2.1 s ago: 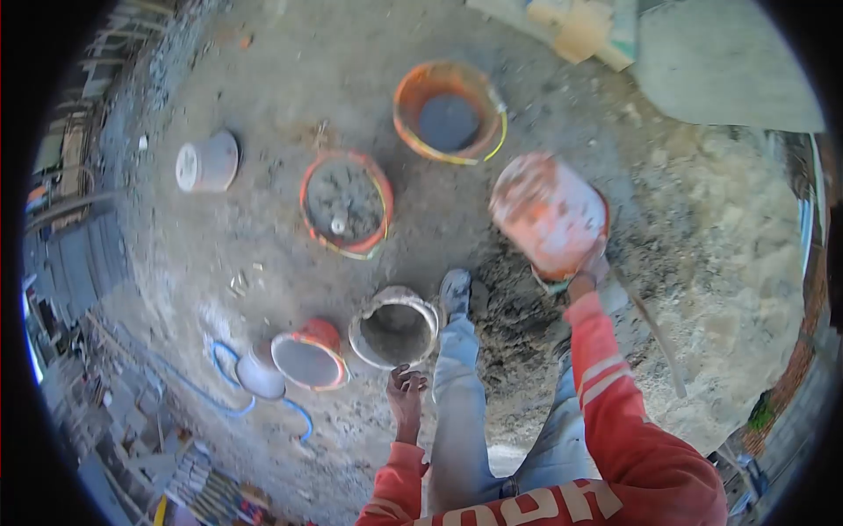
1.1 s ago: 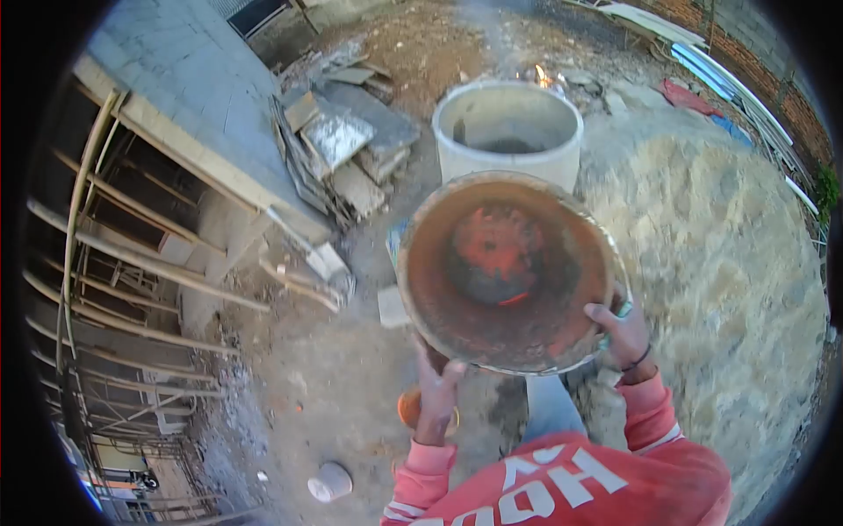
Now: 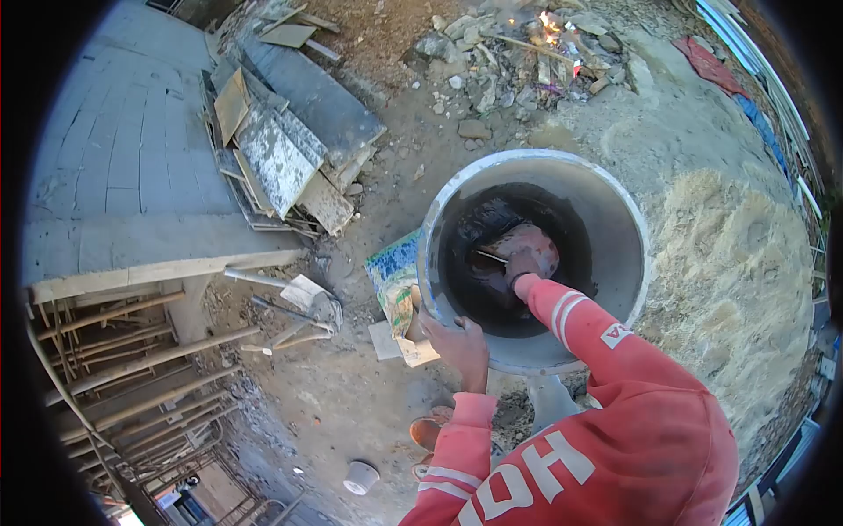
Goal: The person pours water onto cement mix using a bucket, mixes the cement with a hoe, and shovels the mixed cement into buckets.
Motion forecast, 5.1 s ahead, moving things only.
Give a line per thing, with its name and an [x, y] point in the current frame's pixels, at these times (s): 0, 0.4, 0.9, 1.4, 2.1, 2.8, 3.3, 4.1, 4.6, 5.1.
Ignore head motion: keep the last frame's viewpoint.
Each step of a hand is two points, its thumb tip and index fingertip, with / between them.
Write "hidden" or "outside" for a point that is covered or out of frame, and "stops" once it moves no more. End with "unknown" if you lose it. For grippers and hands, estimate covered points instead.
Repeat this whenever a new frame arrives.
large worn orange bucket: [514, 258] [536, 266] [659, 451] [567, 498] [521, 513] [524, 515] [518, 507] [506, 505] [499, 518] outside
left hand: [459, 321]/[421, 306] [462, 320]/[423, 308] [462, 313]/[430, 307] [446, 296]/[430, 286] [536, 448]/[541, 435] [496, 444]/[499, 431] [524, 440]/[527, 427] [553, 430]/[556, 418] [540, 448]/[543, 436] [561, 495]/[567, 484]
right hand: [511, 263]/[515, 256] [567, 273]/[573, 254] [633, 510]/[645, 490] [549, 517]/[544, 517] outside/[507, 525] outside [503, 513]/[499, 510] [491, 513]/[481, 510] [479, 521]/[476, 516] outside

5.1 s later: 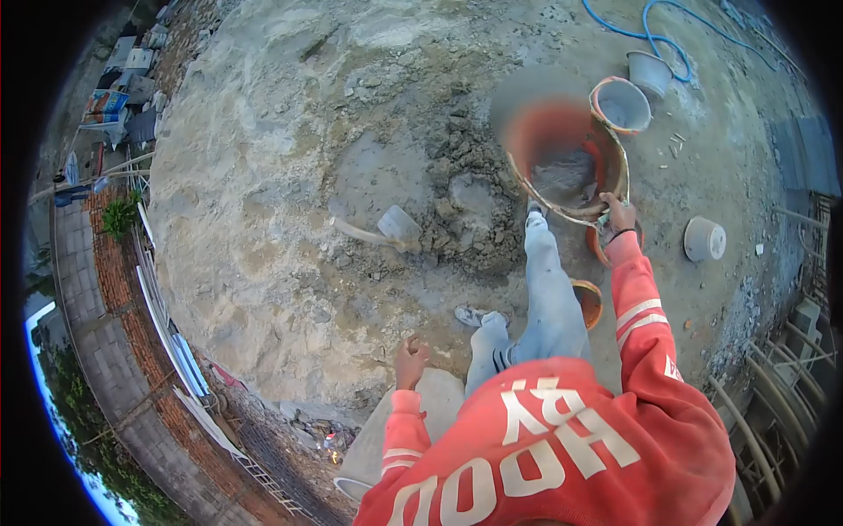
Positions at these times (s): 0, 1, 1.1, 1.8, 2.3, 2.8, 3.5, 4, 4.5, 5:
large worn orange bucket: [566, 160] [525, 98] stops
hoe with wooden handle: [373, 235] [382, 250] [393, 244] [476, 141] [463, 141] [447, 120] [479, 156] [443, 176] [454, 205] [451, 201]
cement-stained white bucket: hidden [561, 148] [571, 154] [601, 171] stops
left hand: [425, 343]/[419, 336] [383, 252]/[381, 250] [389, 255]/[383, 254] [484, 155]/[478, 161] [468, 144]/[466, 149] [461, 122]/[455, 124] [489, 168]/[484, 170] [461, 188]/[454, 189] [471, 221]/[464, 222] [464, 214]/[460, 216]
right hand: [602, 194]/[602, 196] [566, 122]/[575, 125] [590, 144]/[601, 147] [529, 179]/[531, 171] [475, 198]/[483, 196] [482, 186]/[488, 177] [490, 216]/[499, 216] [480, 257]/[486, 251] [490, 269]/[496, 266] [476, 261]/[483, 259]

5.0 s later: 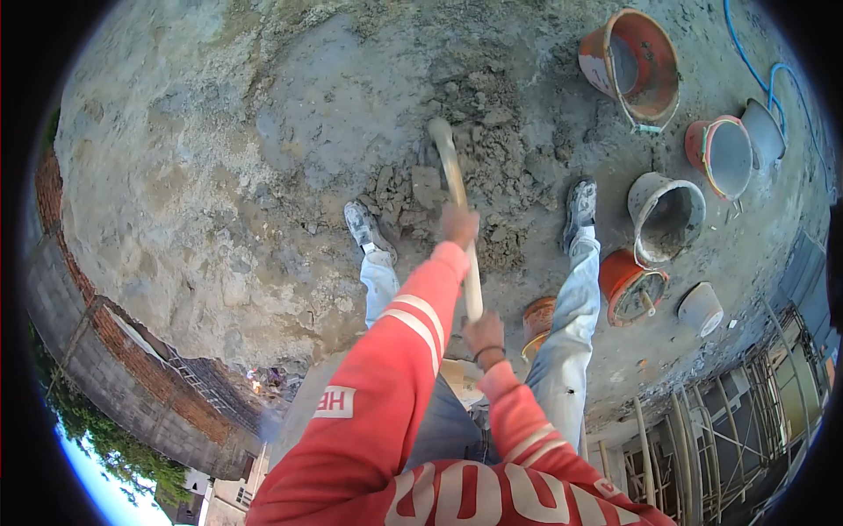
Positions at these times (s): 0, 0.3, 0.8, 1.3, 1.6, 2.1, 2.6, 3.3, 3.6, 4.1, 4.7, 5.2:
hoe with wooden handle: [458, 204] [464, 214] [479, 151] [418, 250] [415, 242] [357, 274] [441, 279] [443, 277] [412, 253] [453, 229] [444, 84] [469, 188]
left hand: [467, 211]/[459, 210] [487, 231]/[472, 228] [495, 160]/[478, 155] [443, 273]/[432, 269] [429, 243]/[422, 244] [369, 264]/[363, 267] [458, 283]/[452, 285] [460, 275]/[458, 280] [434, 260]/[423, 261] [469, 226]/[462, 227] [477, 90]/[461, 91] [478, 210]/[463, 199]
right hand: [468, 317]/[478, 311] [483, 342]/[493, 333] [475, 273]/[486, 269] [464, 373]/[473, 358] [473, 341]/[480, 332] [469, 329]/[468, 313] [502, 371]/[509, 362] [499, 362]/[506, 349] [498, 351]/[500, 333] [501, 329]/[509, 322] [506, 240]/[514, 228] [416, 305]/[425, 317]

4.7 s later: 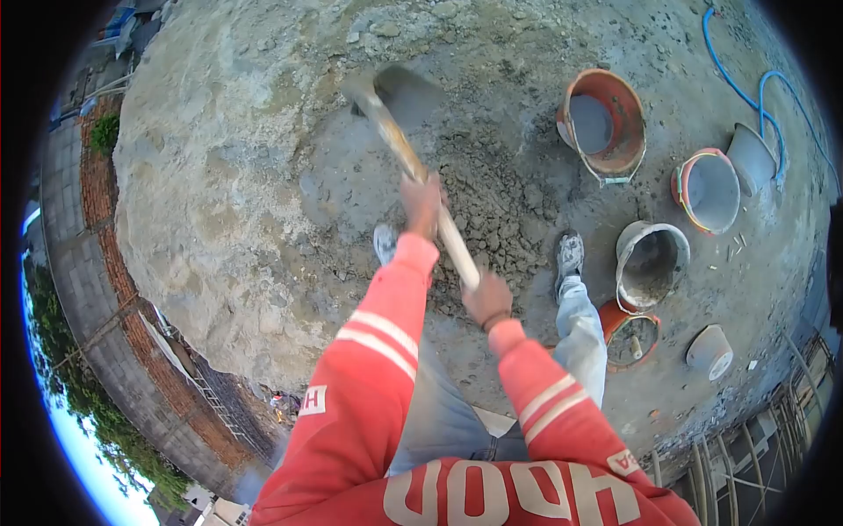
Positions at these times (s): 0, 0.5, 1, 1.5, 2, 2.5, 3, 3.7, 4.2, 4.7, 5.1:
hoe with wooden handle: [416, 171] [454, 246] [511, 195] [489, 308] [519, 240] [492, 277] [481, 294] [489, 307] [485, 311] [474, 296] [473, 219]
left hand: [437, 174]/[428, 175] [461, 263]/[451, 255] [521, 214]/[516, 210] [503, 318]/[497, 316] [546, 246]/[538, 246] [506, 281]/[500, 278] [490, 297]/[483, 291] [498, 299]/[493, 301] [509, 295]/[499, 294] [480, 288]/[474, 285] [493, 225]/[485, 220]
right hand: [467, 283]/[475, 275] [407, 334]/[415, 345] [484, 307]/[491, 306] [470, 412]/[478, 410] [503, 356]/[510, 349] [444, 377]/[447, 376] [431, 386]/[432, 385] [447, 373]/[452, 377] [504, 407]/[510, 398] [438, 376]/[446, 376] [452, 336]/[460, 330]

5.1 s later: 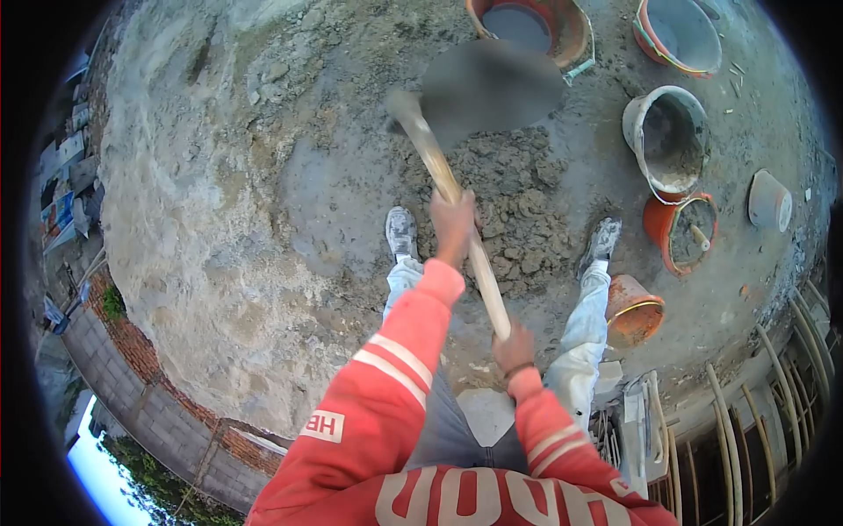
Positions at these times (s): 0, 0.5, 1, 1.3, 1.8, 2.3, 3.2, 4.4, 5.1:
hoe with wooden handle: [450, 197] [486, 243] [526, 296] [510, 239] [512, 275] [495, 116] [550, 195] [480, 287] [464, 270]
left hand: [472, 192]/[462, 192] [493, 234]/[482, 234] [530, 261]/[524, 266] [526, 199]/[518, 202] [518, 260]/[507, 256] [477, 81]/[473, 82] [571, 208]/[552, 192] [491, 288]/[475, 282] [474, 266]/[454, 260]
right hand: [496, 329]/[502, 318] [494, 348]/[508, 344] [588, 406]/[595, 396] [580, 350]/[585, 337] [510, 390]/[516, 385] [545, 213]/[547, 202] [531, 340]/[538, 335] [495, 397]/[504, 391] [503, 380]/[511, 374]

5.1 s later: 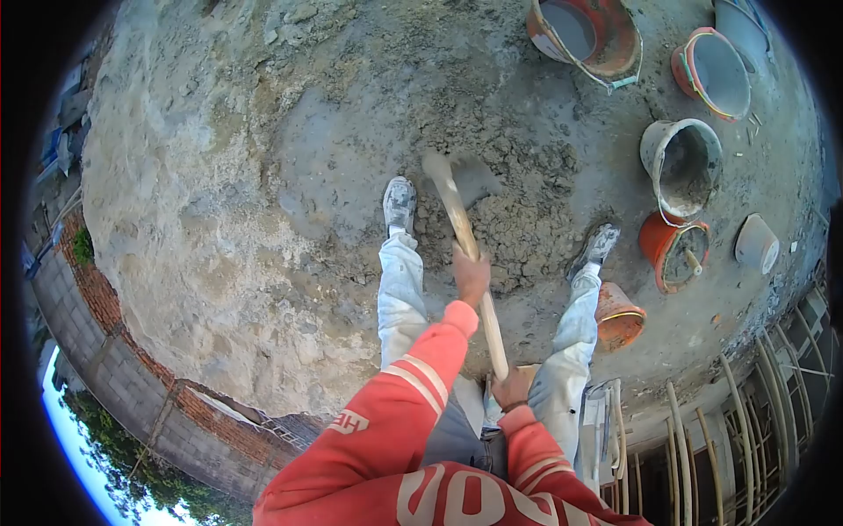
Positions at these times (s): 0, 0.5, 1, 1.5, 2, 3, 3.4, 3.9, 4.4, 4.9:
hoe with wooden handle: [470, 252] [482, 208] [500, 271] [609, 143] [670, 63] [451, 108] [507, 202] [501, 272] [564, 169] [659, 81]
left hand: [483, 250]/[461, 240] [492, 202]/[472, 194] [515, 248]/[515, 252] [549, 68]/[548, 72] [622, 2]/[618, 2] [454, 74]/[447, 78] [514, 188]/[511, 191] [510, 262]/[507, 265] [539, 87]/[534, 97] [631, 13]/[628, 16]
right hand: [493, 370]/[501, 365] [492, 326]/[502, 323] [506, 367]/[529, 362] [704, 457]/[724, 420] [730, 212]/[730, 194] [564, 265]/[569, 243] [543, 303]/[544, 297] [503, 357]/[517, 353] [619, 434]/[638, 406] [699, 250]/[704, 227]

